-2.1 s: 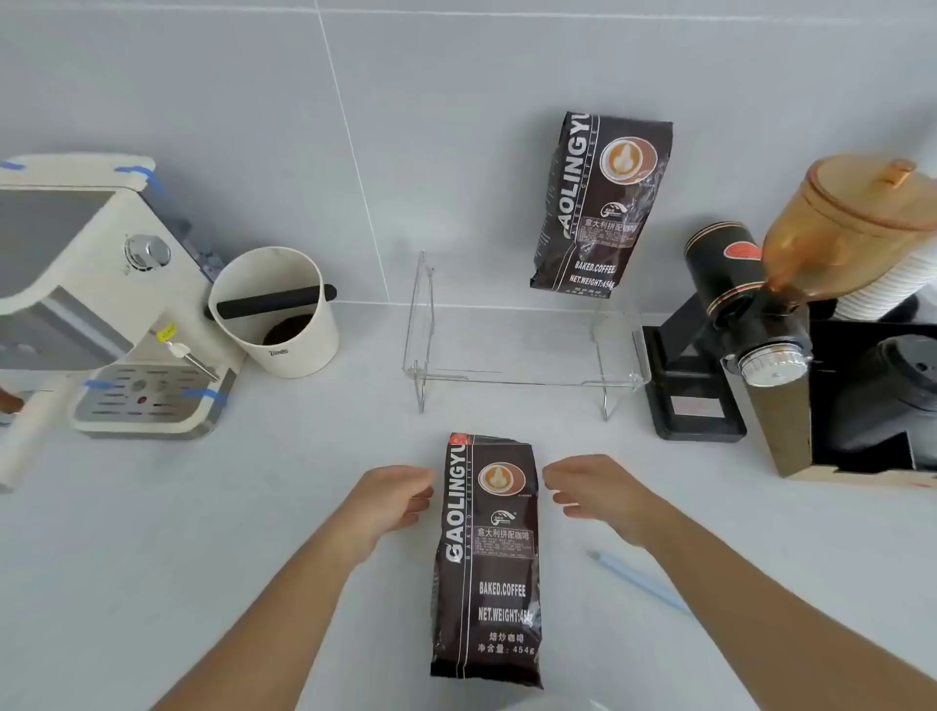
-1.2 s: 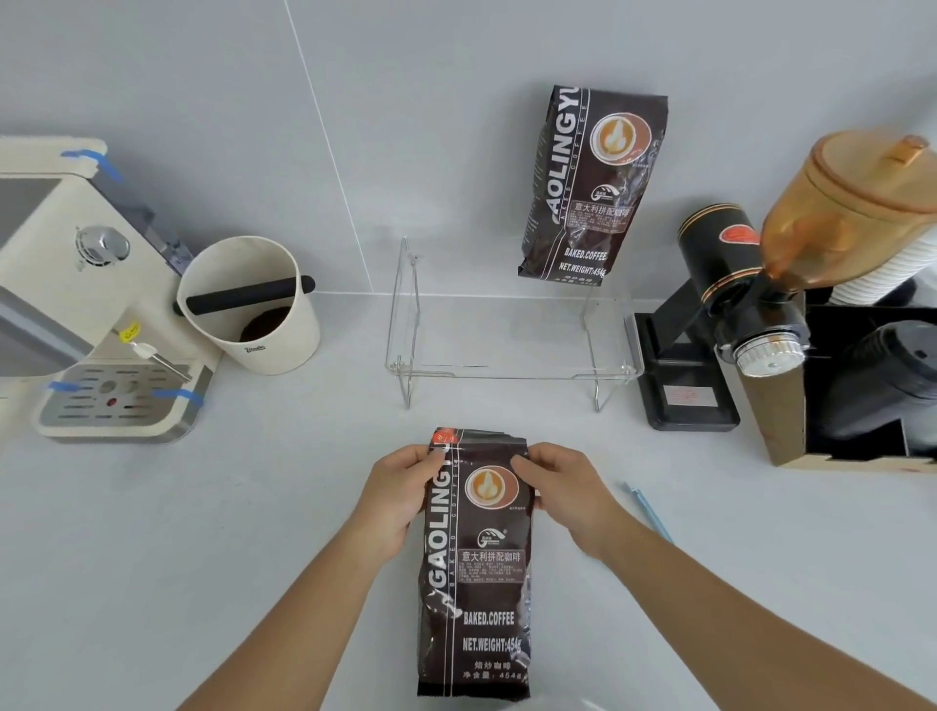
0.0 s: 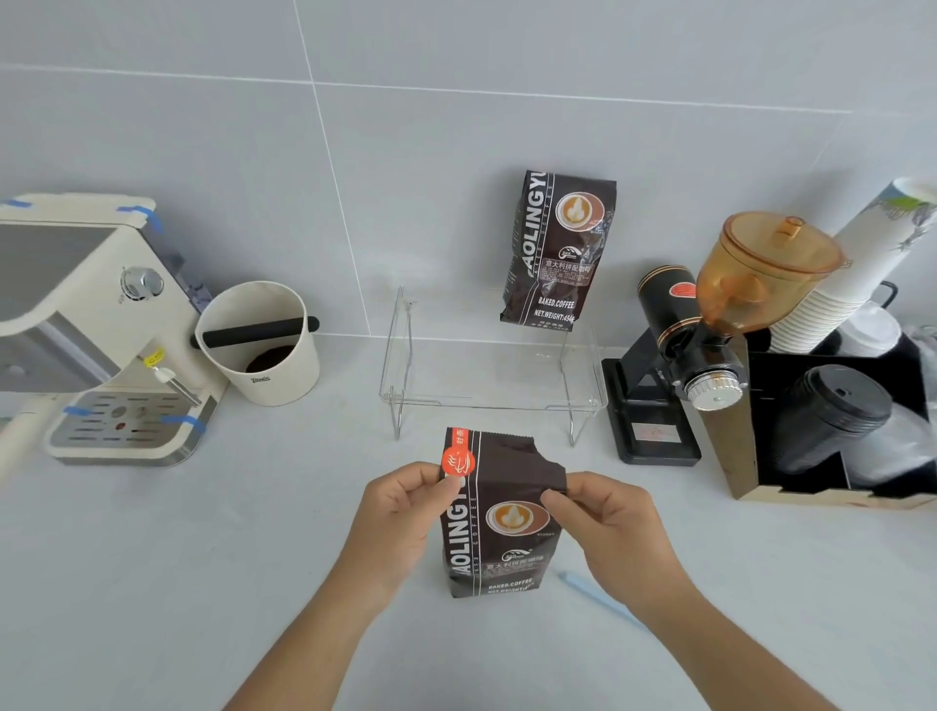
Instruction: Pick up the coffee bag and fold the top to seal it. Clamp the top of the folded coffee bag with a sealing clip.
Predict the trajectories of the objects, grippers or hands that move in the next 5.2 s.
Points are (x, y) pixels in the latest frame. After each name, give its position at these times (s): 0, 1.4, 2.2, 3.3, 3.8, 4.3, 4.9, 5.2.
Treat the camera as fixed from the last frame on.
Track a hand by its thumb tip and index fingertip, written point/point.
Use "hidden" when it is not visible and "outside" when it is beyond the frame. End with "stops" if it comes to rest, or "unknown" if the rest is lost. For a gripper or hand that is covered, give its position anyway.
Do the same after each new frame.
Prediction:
dark brown coffee bag: (501, 528) (494, 530) (494, 539) (498, 549) (500, 545) (502, 546) (500, 548) (504, 540)
light blue sealing clip: (597, 597) (597, 597) (597, 597) (597, 597) (597, 597) (597, 597) (650, 605) (679, 569)
left hand: (460, 478)/(467, 491) (453, 470)/(447, 424) (448, 468)/(460, 460) (469, 492)/(483, 496) (464, 488)/(473, 497) (462, 490)/(470, 499) (457, 493)/(469, 500) (455, 487)/(471, 484)
right hand: (545, 498)/(531, 492) (512, 462)/(501, 441) (512, 470)/(505, 466) (532, 491)/(508, 497) (548, 486)/(521, 484) (656, 568)/(643, 557) (677, 608)/(677, 623) (686, 581)/(677, 591)

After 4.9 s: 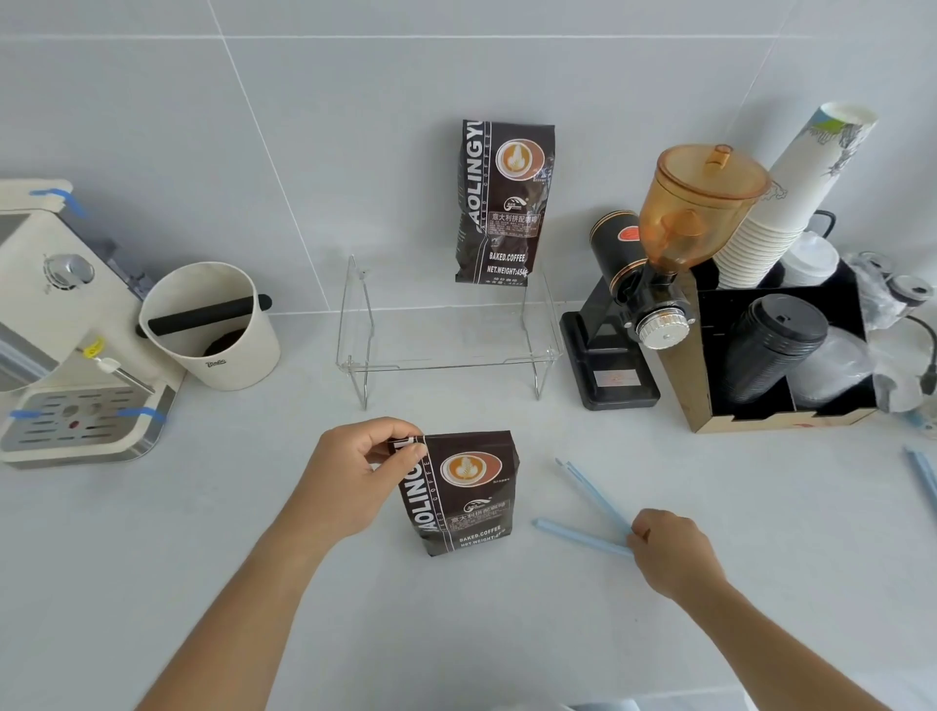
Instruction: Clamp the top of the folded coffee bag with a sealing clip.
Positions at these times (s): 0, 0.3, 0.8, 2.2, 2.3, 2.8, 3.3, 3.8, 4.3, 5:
light blue sealing clip: (591, 522) (599, 484) (570, 414) (419, 425) (421, 424) (428, 422) (422, 425) (417, 435) stops
left hand: (415, 448)/(426, 452) (414, 443)/(428, 437) (403, 449)/(416, 430) (400, 453)/(395, 440) (401, 453)/(397, 438) (399, 450)/(384, 432) (401, 459)/(385, 409) (389, 453)/(391, 437) (386, 454)/(389, 445) (400, 469)/(402, 443)
right hand: (641, 536)/(642, 550) (646, 510)/(638, 520) (625, 440)/(609, 434) (506, 444)/(492, 424) (502, 452)/(491, 427) (507, 442)/(493, 430) (507, 439)/(494, 433) (502, 440)/(496, 434) (500, 438)/(499, 438) (502, 462)/(485, 437)

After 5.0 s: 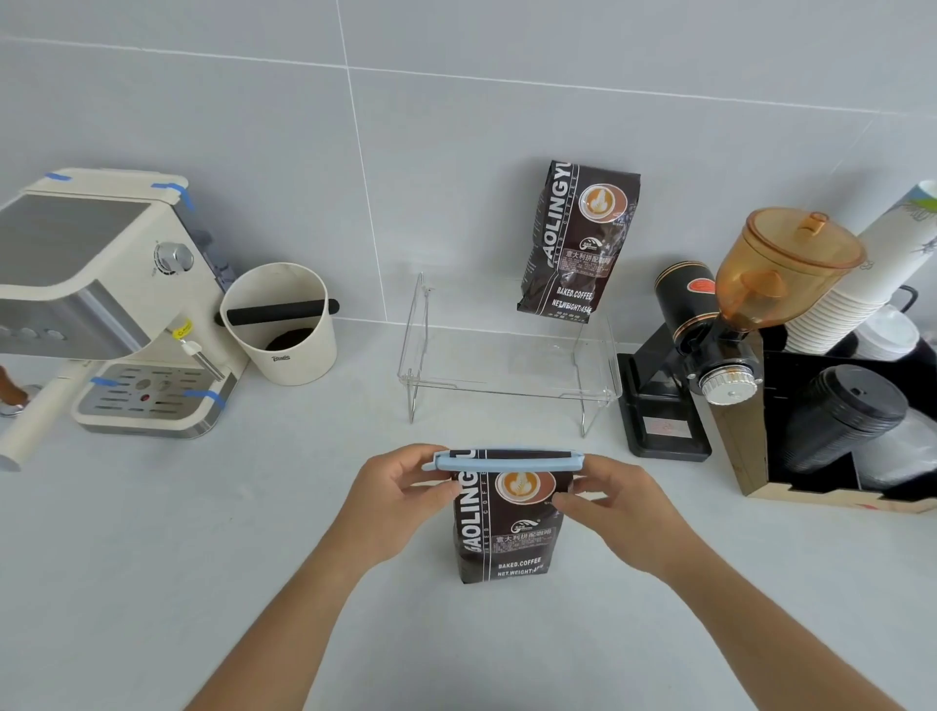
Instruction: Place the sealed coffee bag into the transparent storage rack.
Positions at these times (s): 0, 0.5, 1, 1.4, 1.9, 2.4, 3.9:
dark brown coffee bag: (509, 517) (507, 508) (506, 503) (501, 433) (486, 284) (471, 227) (473, 229)
light blue sealing clip: (505, 462) (506, 446) (503, 436) (496, 346) (485, 178) (465, 142) (472, 159)
left hand: (454, 488)/(461, 463) (475, 531)/(469, 487) (479, 526)/(482, 491) (466, 454)/(475, 425) (450, 311)/(458, 277) (438, 250)/(447, 217) (451, 260)/(449, 236)
right hand: (555, 497)/(543, 469) (548, 529)/(540, 489) (544, 526)/(534, 482) (539, 457)/(528, 418) (524, 312)/(516, 275) (501, 251)/(495, 208) (493, 246)/(482, 216)

